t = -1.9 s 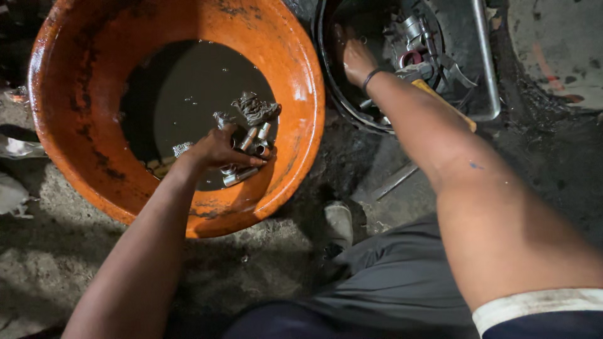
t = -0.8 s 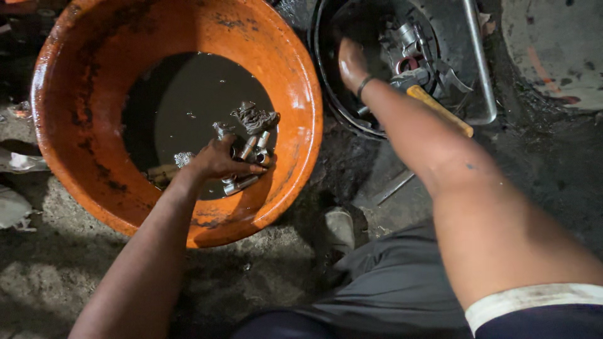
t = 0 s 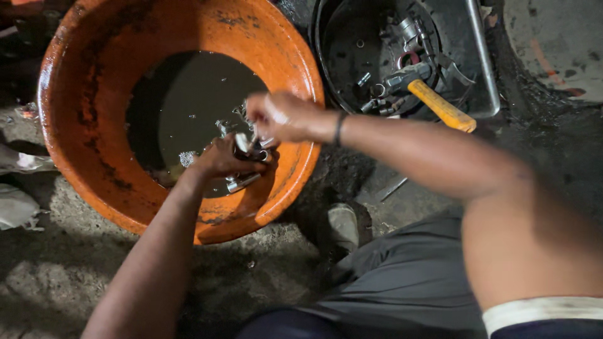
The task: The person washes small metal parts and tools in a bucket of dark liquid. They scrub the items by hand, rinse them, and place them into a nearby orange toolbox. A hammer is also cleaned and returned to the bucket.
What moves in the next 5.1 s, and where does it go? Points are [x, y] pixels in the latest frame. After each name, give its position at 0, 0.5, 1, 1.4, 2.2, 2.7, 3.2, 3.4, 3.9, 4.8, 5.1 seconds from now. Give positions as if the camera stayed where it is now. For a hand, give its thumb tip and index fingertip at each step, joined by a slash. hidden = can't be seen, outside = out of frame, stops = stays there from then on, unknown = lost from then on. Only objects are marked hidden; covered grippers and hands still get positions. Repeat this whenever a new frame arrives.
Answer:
small chrome socket: hidden hidden hidden hidden hidden [266, 141] [267, 154] [267, 154] [267, 154] hidden hidden
left hand: [260, 173]/[238, 145] [260, 172]/[241, 133] [261, 170]/[235, 135] [260, 171]/[236, 136] [257, 171]/[234, 137] [256, 172]/[240, 134] [253, 175]/[233, 137] [252, 172]/[234, 145] [253, 172]/[232, 136] [244, 135]/[229, 133] [245, 139]/[233, 132]
right hand: [255, 128]/[257, 119] [348, 78]/[340, 76] [346, 77]/[343, 79] [363, 79]/[361, 80] [347, 86]/[347, 79] [265, 129]/[263, 128] [381, 105]/[384, 105] [383, 111]/[383, 109] [366, 71]/[363, 74] [368, 83]/[367, 79] [366, 88]/[367, 85]

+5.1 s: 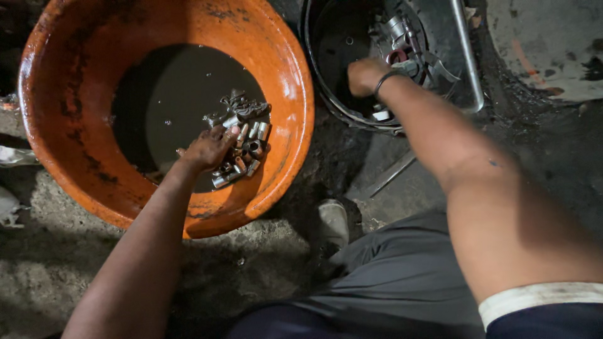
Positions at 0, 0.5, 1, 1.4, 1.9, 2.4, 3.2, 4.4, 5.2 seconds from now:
hammer with yellow handle: [415, 89] [415, 89] [415, 89] [415, 89] [415, 89] [415, 89] [415, 89] hidden [435, 74]
large chrome socket: [396, 26] [396, 26] [395, 21] [395, 17] [395, 12] [240, 142] [252, 117] stops
medium chrome socket: hidden hidden hidden hidden hidden hidden hidden [288, 90] [233, 125]
flat metal strip: hidden hidden hidden hidden hidden hidden [371, 58] hidden [327, 46]
left hand: [238, 131]/[225, 125] [232, 119]/[226, 137] [235, 122]/[220, 126] [238, 129]/[217, 124] [240, 129]/[222, 125] [229, 122]/[221, 127] [235, 122]/[224, 126] [229, 117]/[227, 123] [227, 117]/[225, 126]
right hand: [358, 83]/[359, 80] [301, 95]/[311, 103] [384, 12]/[391, 11] [389, 25]/[393, 22] outside/[380, 0] [245, 124]/[247, 118] [391, 5]/[388, 14] [292, 76]/[283, 77] [428, 83]/[429, 72]

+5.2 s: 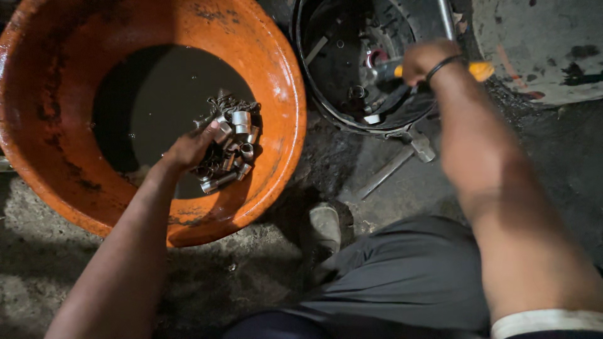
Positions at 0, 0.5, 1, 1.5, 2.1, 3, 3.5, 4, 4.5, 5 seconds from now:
hammer with yellow handle: [424, 71] [386, 43] [346, 14] stops
left hand: [213, 122]/[212, 131] [213, 122]/[211, 127] [218, 125]/[211, 123] [217, 126]/[209, 125] [217, 123]/[216, 127] [220, 123]/[214, 126] [224, 128]/[223, 135] [224, 129]/[221, 134] [228, 128]/[222, 133] [217, 123]/[216, 130]

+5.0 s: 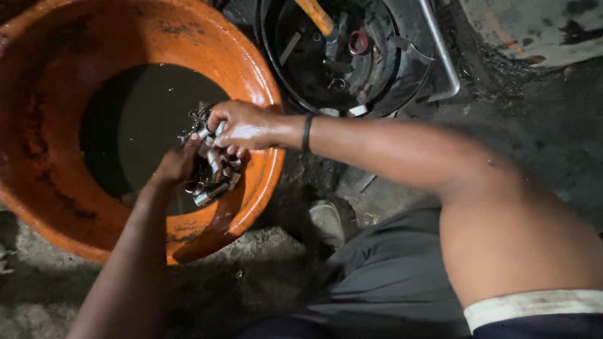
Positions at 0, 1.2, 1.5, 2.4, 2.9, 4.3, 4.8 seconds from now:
left hand: [196, 136]/[198, 143] [196, 155]/[195, 145] [172, 167]/[143, 155] [171, 185]/[171, 164] [140, 169]/[102, 126] [148, 142]/[151, 138] [158, 165]/[121, 159]
right hand: [213, 137]/[210, 126] [218, 156]/[221, 147] [188, 127]/[198, 115] [196, 121]/[188, 109] [195, 181]/[195, 175] [180, 118]/[195, 119] [188, 162]/[192, 151]

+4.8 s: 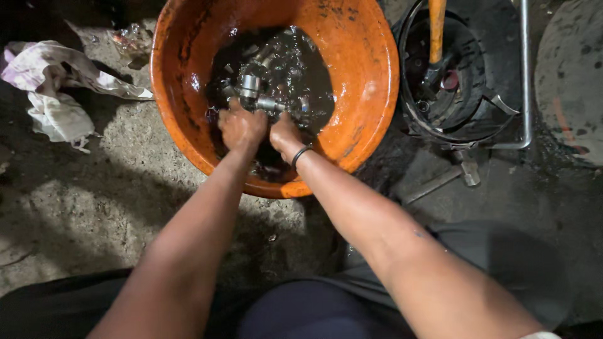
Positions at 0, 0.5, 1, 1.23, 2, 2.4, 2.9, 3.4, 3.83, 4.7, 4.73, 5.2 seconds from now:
dirty grey scrubbing rag: hidden hidden [304, 85] [299, 87] [252, 85] [276, 102] [301, 119] [329, 92] [253, 84] [273, 92] [273, 92] [316, 74]
large chrome socket: hidden hidden [251, 98] [252, 89] [248, 83] [249, 84] [250, 85] [253, 85] [251, 88] hidden hidden hidden
left hand: [261, 112]/[231, 94] [265, 90]/[268, 91] [253, 80]/[260, 86] [249, 74]/[258, 78] [238, 67]/[248, 78] [248, 80]/[248, 93] [236, 70]/[251, 82] [246, 71]/[259, 97] [247, 78]/[255, 83] [258, 73]/[261, 89] [259, 72]/[261, 89] [262, 81]/[260, 85]
right hand: [274, 124]/[278, 116] [281, 70]/[280, 80] [310, 71]/[307, 66] [306, 61]/[303, 58] [259, 90]/[256, 80] [261, 106]/[264, 107] [300, 96]/[308, 98] [303, 119]/[308, 104] [265, 102]/[263, 85] [277, 84]/[281, 93] [277, 84]/[279, 92] [308, 114]/[319, 84]

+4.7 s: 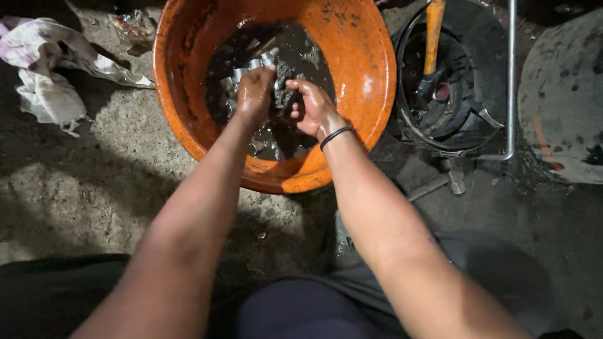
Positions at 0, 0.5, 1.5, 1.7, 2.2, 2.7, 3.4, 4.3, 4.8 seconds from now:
dirty grey scrubbing rag: [284, 87] [326, 74] [287, 114] [270, 89] [273, 78] [275, 86] [277, 99] stops
left hand: [271, 66]/[271, 84] [274, 75]/[271, 78] [271, 100]/[263, 98] [265, 88]/[267, 97] [256, 66]/[258, 86] [249, 60]/[247, 85] [264, 59]/[266, 71] [232, 46]/[244, 62] [248, 57]/[258, 75]
right hand: [289, 79]/[290, 87] [314, 113]/[327, 84] [280, 107]/[284, 95] [270, 100]/[269, 88] [270, 82]/[272, 75] [258, 109]/[257, 90] [270, 75]/[271, 81] [282, 71]/[278, 79] [293, 127]/[299, 117]

